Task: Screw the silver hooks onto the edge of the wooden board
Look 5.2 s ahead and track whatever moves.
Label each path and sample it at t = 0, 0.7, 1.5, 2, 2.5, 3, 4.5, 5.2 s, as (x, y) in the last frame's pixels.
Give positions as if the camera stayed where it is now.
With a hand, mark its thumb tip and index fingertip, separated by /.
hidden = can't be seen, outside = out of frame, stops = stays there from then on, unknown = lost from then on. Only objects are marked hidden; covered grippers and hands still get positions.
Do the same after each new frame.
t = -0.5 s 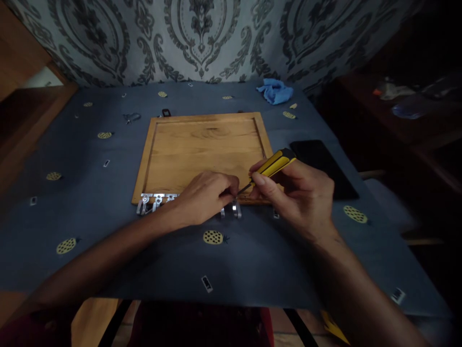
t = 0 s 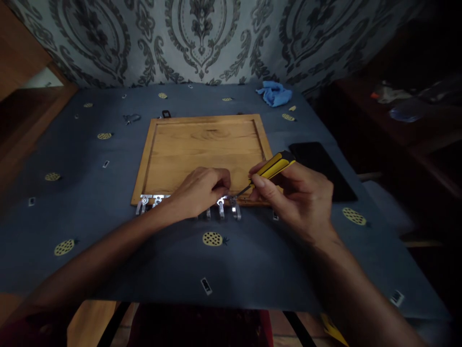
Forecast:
yellow and black screwdriver: (269, 170) (269, 170) (270, 170) (270, 170) (325, 151) (297, 210) (304, 210) (304, 210)
left hand: (221, 190)/(229, 193) (237, 221)/(237, 187) (236, 218)/(235, 185) (236, 219)/(233, 189) (233, 217)/(234, 190) (233, 218)/(234, 190) (213, 180)/(219, 176) (222, 188)/(225, 199)
right hand: (249, 178)/(249, 179) (247, 180)/(252, 182) (248, 178)/(253, 183) (252, 177)/(254, 177) (332, 142)/(327, 145) (294, 219)/(289, 206) (253, 212)/(229, 202) (254, 213)/(227, 202)

